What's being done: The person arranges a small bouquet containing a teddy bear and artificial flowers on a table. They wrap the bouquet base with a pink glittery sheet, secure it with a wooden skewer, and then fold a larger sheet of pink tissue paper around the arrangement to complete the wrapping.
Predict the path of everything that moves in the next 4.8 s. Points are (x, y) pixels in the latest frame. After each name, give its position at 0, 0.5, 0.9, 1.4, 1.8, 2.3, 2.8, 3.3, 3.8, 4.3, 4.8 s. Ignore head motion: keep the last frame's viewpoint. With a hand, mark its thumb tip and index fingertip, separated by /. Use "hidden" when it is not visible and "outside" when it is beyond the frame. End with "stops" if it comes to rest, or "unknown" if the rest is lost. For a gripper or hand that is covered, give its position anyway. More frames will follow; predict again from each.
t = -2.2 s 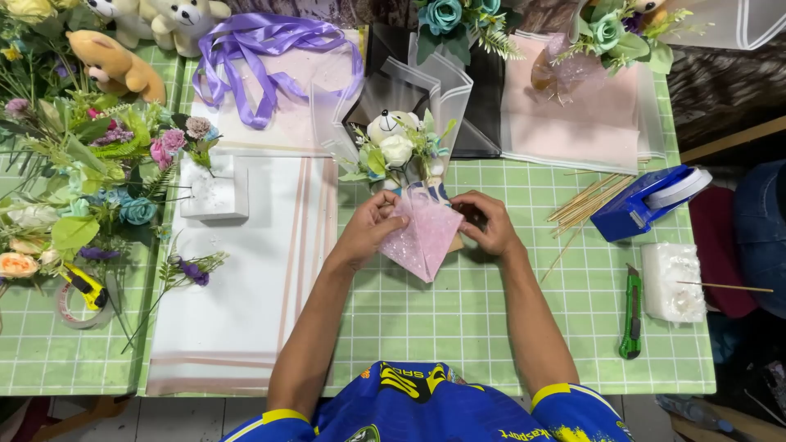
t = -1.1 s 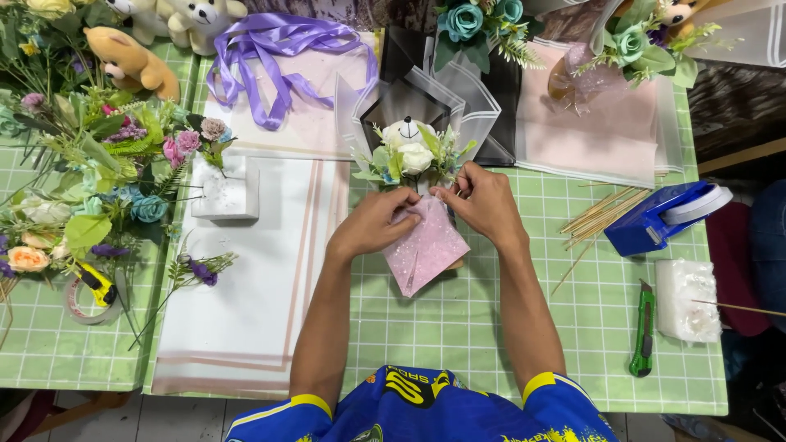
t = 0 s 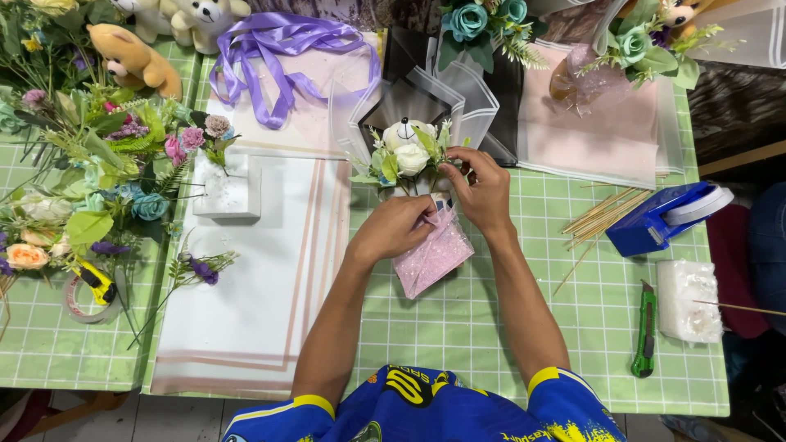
left hand: (432, 229)/(429, 221) (431, 229)/(429, 222) (430, 229)/(428, 222) (430, 229)/(428, 221) (430, 229)/(427, 222) (430, 227)/(427, 221) (429, 228)/(425, 217) (429, 228)/(427, 218) (427, 228)/(425, 218) (429, 223)/(428, 213) (446, 188)/(437, 156)
right hand: (441, 163)/(446, 156) (441, 162)/(460, 142) (444, 159)/(449, 166) (444, 166)/(442, 159) (445, 160)/(441, 154) (449, 159)/(450, 155) (468, 159)/(468, 153) (447, 190)/(439, 180) (472, 161)/(471, 154) (461, 170)/(476, 164) (450, 188)/(450, 181)

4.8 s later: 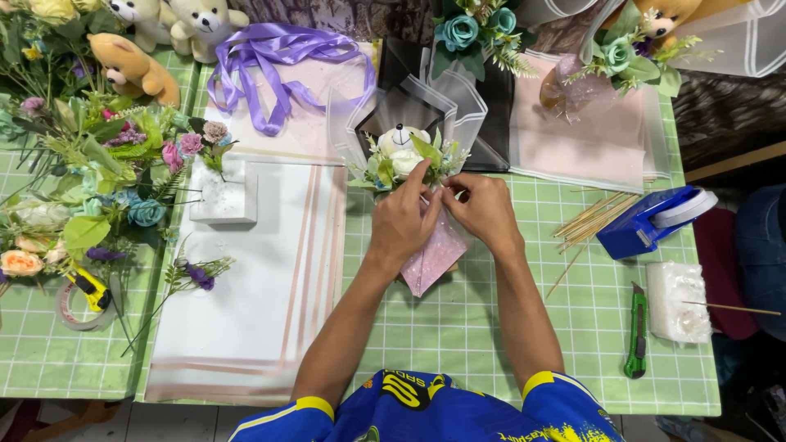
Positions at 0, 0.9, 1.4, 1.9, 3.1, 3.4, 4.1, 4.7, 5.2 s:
left hand: (439, 192)/(431, 161) (431, 176)/(425, 159) (426, 176)/(424, 178) (425, 177)/(423, 182) (428, 177)/(432, 173) (431, 185)/(432, 177) (428, 190)/(428, 178) stops
right hand: (444, 192)/(443, 185) (440, 195)/(442, 190) (446, 181)/(447, 180) (447, 176)/(445, 175) (446, 175)/(441, 175) (445, 172)/(438, 174) (449, 168)/(444, 170) (438, 179)/(434, 172) (442, 173)/(440, 168)

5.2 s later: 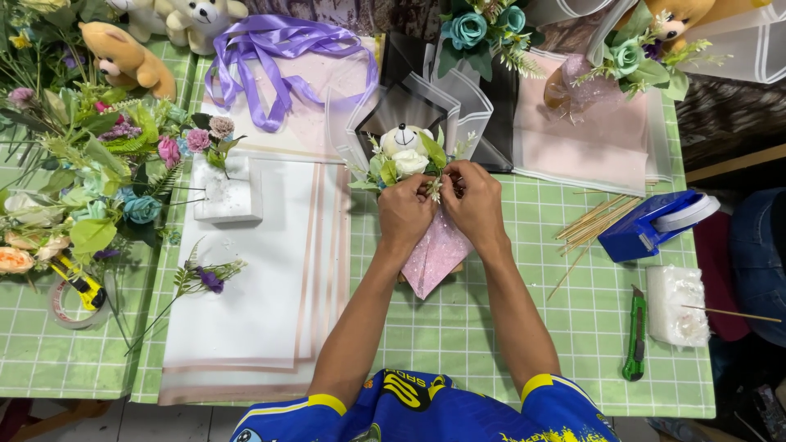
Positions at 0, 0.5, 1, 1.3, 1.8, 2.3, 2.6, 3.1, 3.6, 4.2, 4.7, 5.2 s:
left hand: (431, 193)/(433, 180) (431, 193)/(433, 183) (437, 187)/(445, 162) (436, 184)/(437, 167) (433, 186)/(431, 157) (440, 197)/(429, 166) (431, 177)/(427, 170) (425, 178)/(424, 175) (426, 182)/(423, 179) (429, 182)/(424, 180) (436, 184)/(424, 177) (436, 184)/(424, 176)

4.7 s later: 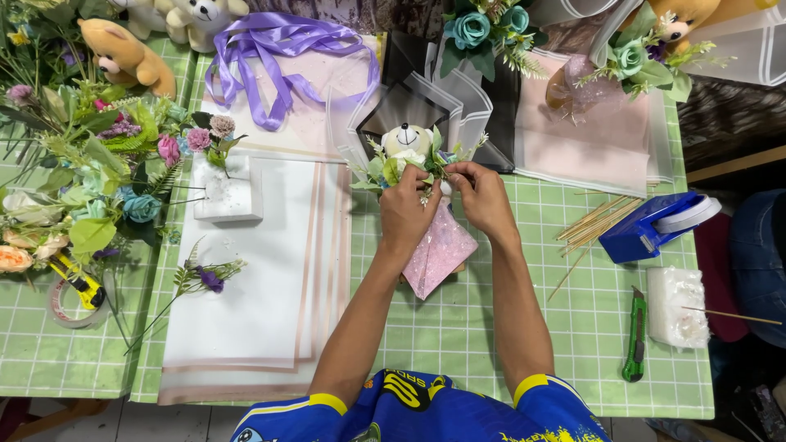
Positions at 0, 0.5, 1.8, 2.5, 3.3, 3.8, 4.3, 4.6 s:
left hand: (438, 184)/(426, 177) (438, 184)/(425, 176) (436, 187)/(429, 178) (437, 186)/(427, 178) (436, 188)/(426, 179) (444, 182)/(428, 164) (423, 180)/(426, 156) (393, 213)/(367, 218)
right hand: (455, 176)/(446, 169) (448, 170)/(447, 169) (453, 173)/(448, 179) (453, 182)/(447, 173) (441, 174)/(443, 176) (452, 164)/(460, 161) (473, 181)/(471, 176) (465, 205)/(469, 202)

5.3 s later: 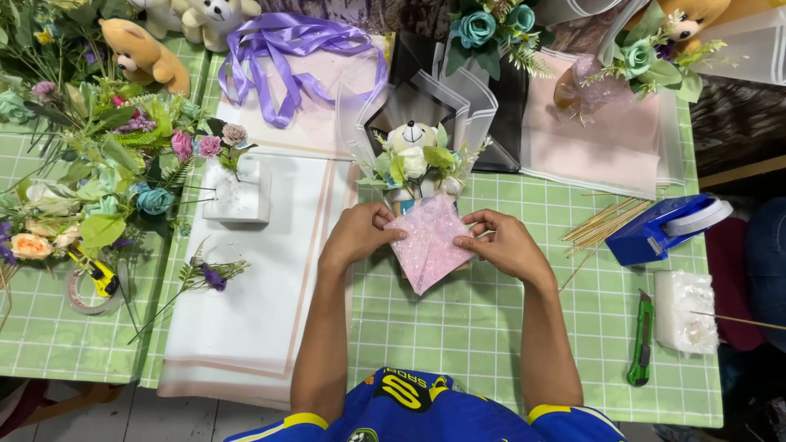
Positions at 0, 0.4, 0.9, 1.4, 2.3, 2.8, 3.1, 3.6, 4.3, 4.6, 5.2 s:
white wrapping sheets with pink borders: (262, 279) (262, 279) (262, 279) (262, 279) (255, 277) (254, 277) (257, 280) (257, 280) (257, 280) (247, 264) (244, 254)
left hand: (404, 237)/(393, 226) (399, 214)/(387, 212) (367, 198)/(351, 199) (354, 202)/(339, 180) (339, 192)/(307, 170) (337, 188)/(329, 180) (250, 189)/(252, 213) (205, 111)/(206, 109) (197, 128)/(195, 128) (177, 103)/(174, 100) (158, 71)/(167, 59)
right hand: (458, 244)/(464, 223) (458, 243)/(463, 226) (454, 242)/(461, 225) (454, 241)/(460, 225) (452, 241)/(459, 227) (451, 243)/(458, 228) (468, 220)/(464, 218) (490, 188)/(474, 206) (484, 190)/(471, 208) (483, 190)/(469, 208) (480, 192)/(473, 214)

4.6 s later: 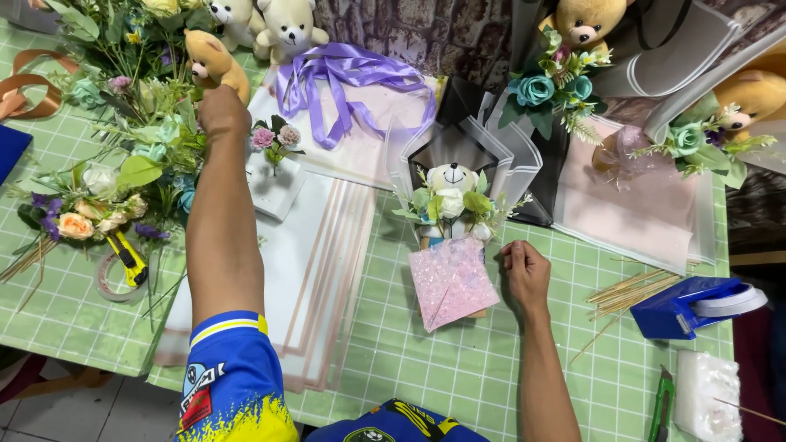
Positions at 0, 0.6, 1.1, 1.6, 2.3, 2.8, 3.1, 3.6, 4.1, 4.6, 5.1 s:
pink glittery folded sheet: (451, 282) (451, 282) (451, 282) (451, 282) (453, 287) (459, 279) (462, 247) (458, 245) (454, 251) (460, 250) (465, 253)
teddy bear bouquet: (451, 194) (451, 194) (451, 194) (451, 194) (451, 194) (451, 194) (451, 194) (451, 194) (451, 194) (459, 192) (473, 196)
left hand: (234, 111)/(231, 107) (228, 83)/(238, 72) (388, 177)/(392, 187) (413, 221)/(392, 209) (435, 262)/(417, 256) (438, 272)/(416, 262) (438, 244)/(413, 248) (434, 233)/(417, 242) (432, 247)/(405, 238) (435, 263)/(415, 233) (451, 263)/(430, 232)
right hand: (516, 240)/(500, 255) (514, 241)/(503, 261) (518, 243)/(501, 256) (514, 244)/(498, 256) (480, 282)/(494, 270) (493, 285)/(496, 259) (498, 242)/(508, 236) (488, 241)/(494, 240) (481, 246)/(492, 245) (506, 249)/(516, 232) (494, 258)/(514, 241)

